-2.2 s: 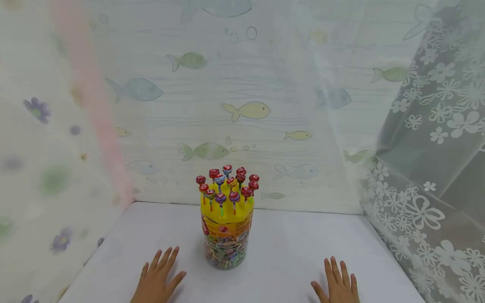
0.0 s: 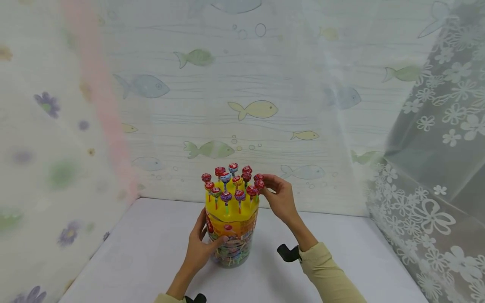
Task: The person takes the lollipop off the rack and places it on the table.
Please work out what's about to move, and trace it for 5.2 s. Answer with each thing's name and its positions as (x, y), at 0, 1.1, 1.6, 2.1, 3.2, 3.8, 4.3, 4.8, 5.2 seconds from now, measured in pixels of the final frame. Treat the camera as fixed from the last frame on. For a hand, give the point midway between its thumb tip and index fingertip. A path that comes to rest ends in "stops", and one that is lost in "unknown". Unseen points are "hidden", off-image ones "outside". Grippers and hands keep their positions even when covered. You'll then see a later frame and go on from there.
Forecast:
red lollipop with yellow stick: (258, 178) (276, 178) (282, 188) (287, 204) (282, 225) stops
right hand: (256, 182) (271, 180) (278, 191) (283, 206) (282, 228) (281, 230) (283, 230) (283, 228) (275, 223)

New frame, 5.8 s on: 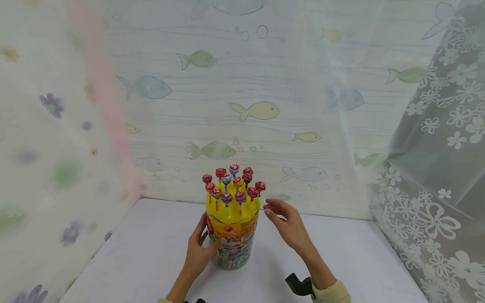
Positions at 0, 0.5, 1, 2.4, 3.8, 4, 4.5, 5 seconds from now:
red lollipop with green stick: (260, 188) (260, 188) (260, 188) (259, 186) (286, 188) (286, 195) (293, 209) (297, 217)
right hand: (263, 205) (254, 191) (256, 189) (256, 187) (282, 191) (283, 197) (290, 210) (295, 218)

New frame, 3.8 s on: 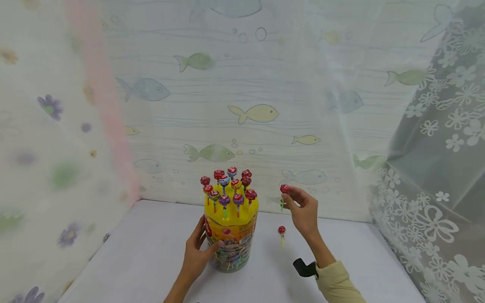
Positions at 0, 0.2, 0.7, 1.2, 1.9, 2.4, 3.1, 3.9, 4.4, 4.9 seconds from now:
red lollipop with green stick: (285, 190) (285, 197) (292, 211) (296, 219) (293, 230) stops
right hand: (281, 193) (282, 199) (289, 212) (294, 220) (292, 231) (288, 233) (273, 218) (248, 200) stops

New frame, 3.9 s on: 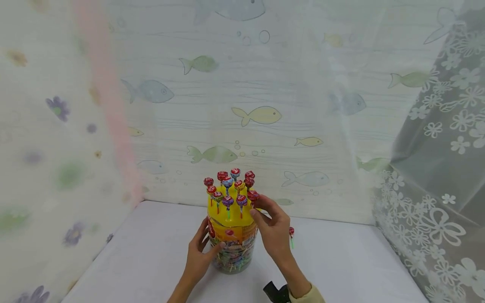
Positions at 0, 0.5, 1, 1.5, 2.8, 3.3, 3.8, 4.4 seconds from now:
red lollipop with yellow stick: (253, 197) (253, 198) (253, 197) (262, 188) (274, 209) (278, 220) (288, 227) (299, 231)
right hand: (251, 201) (250, 199) (251, 198) (259, 189) (269, 210) (274, 221) (282, 229) (295, 233)

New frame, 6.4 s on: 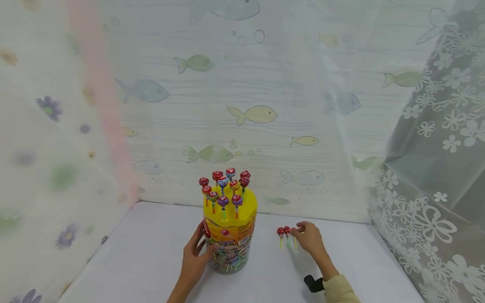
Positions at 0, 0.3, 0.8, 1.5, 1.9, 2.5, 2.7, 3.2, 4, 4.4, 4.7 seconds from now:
dark red lollipop with green stick: (245, 174) (245, 174) (246, 175) (254, 171) (270, 182) (291, 221) (302, 228) (308, 238) (300, 234) stops
right hand: (291, 227) (263, 197) (243, 179) (250, 173) (266, 184) (288, 223) (300, 229) (307, 240) (301, 236) (295, 231) (264, 209)

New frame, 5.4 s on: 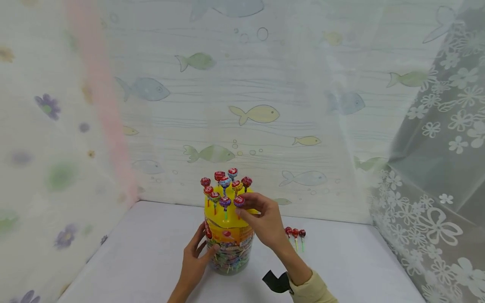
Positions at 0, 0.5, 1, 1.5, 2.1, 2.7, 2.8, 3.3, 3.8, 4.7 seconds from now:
purple lollipop with red stick: (239, 203) (246, 198) (262, 208) (281, 225) (311, 232) (314, 235) (313, 234) (308, 234) stops
right hand: (236, 204) (242, 198) (258, 209) (277, 226) (307, 232) (313, 237) (311, 236) (310, 236) (295, 224) (248, 186)

